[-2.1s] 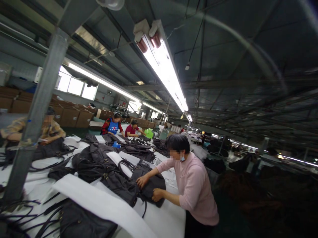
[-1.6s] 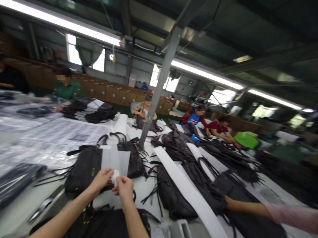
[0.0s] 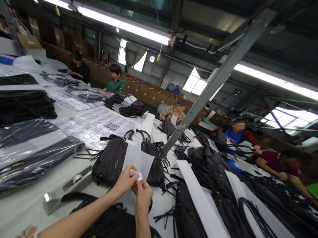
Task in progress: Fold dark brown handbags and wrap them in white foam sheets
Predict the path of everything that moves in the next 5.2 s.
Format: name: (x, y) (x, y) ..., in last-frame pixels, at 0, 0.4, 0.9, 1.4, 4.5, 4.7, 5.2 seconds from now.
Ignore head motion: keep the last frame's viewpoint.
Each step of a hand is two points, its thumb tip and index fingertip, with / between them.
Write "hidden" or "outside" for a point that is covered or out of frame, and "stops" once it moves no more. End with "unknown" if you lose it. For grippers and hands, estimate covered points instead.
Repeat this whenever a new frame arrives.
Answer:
small white foam strip: (138, 176) (140, 171) (143, 168) (145, 170) hidden hidden (141, 167)
left hand: (138, 175)/(137, 172) (140, 171)/(140, 170) (141, 167)/(143, 170) (143, 168)/(139, 171) unknown
right hand: (138, 178)/(135, 178) (141, 169)/(140, 172) (145, 163)/(143, 165) (145, 164)/(144, 166) unknown

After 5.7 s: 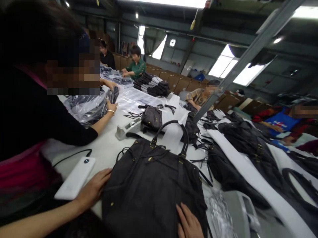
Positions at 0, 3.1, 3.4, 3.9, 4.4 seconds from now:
dark brown handbag with gold hardware: (152, 195) (157, 186) (157, 169) (155, 164) (156, 165)
left hand: (104, 184)/(114, 175) (140, 194)/(142, 182) (154, 161)/(154, 146) (158, 142)/(158, 143) (156, 139)/(155, 138)
right hand: (178, 225)/(174, 207) (155, 198)/(152, 191) (167, 164)/(164, 154) (163, 146)/(161, 143) (160, 141)/(158, 142)

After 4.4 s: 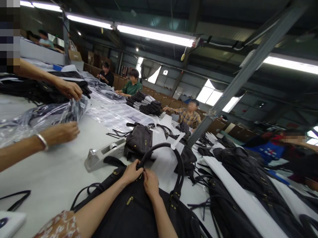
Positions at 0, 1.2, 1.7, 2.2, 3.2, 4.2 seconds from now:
dark brown handbag with gold hardware: (137, 213) (134, 234) outside outside outside outside
left hand: (141, 168)/(141, 166) (143, 169)/(141, 165) (129, 174)/(129, 164) outside outside outside
right hand: (146, 171)/(144, 172) (152, 237)/(152, 217) unknown

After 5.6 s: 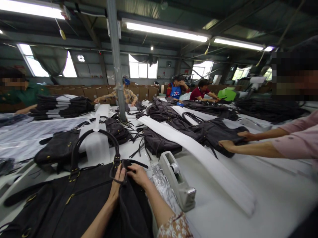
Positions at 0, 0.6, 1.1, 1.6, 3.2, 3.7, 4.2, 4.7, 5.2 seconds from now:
dark brown handbag with gold hardware: (82, 208) (84, 206) (77, 215) (73, 228) (76, 227) outside (26, 235) (40, 230) (52, 219)
right hand: (128, 172)/(126, 168) (129, 164)/(129, 165) (132, 172)/(128, 169) (132, 227)/(123, 226) unknown

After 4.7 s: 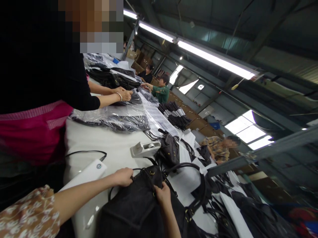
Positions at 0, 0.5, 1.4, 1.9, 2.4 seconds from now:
dark brown handbag with gold hardware: (147, 213) (148, 210) (149, 208) (148, 214) (145, 221)
left hand: (133, 178)/(133, 179) (151, 180)/(152, 177) (154, 170)/(155, 170) (144, 179)/(140, 180) (134, 201)/(134, 201)
right hand: (156, 185)/(157, 183) (154, 186)/(155, 182) (151, 184)/(153, 179) (155, 180)/(155, 180) (151, 175)/(153, 171)

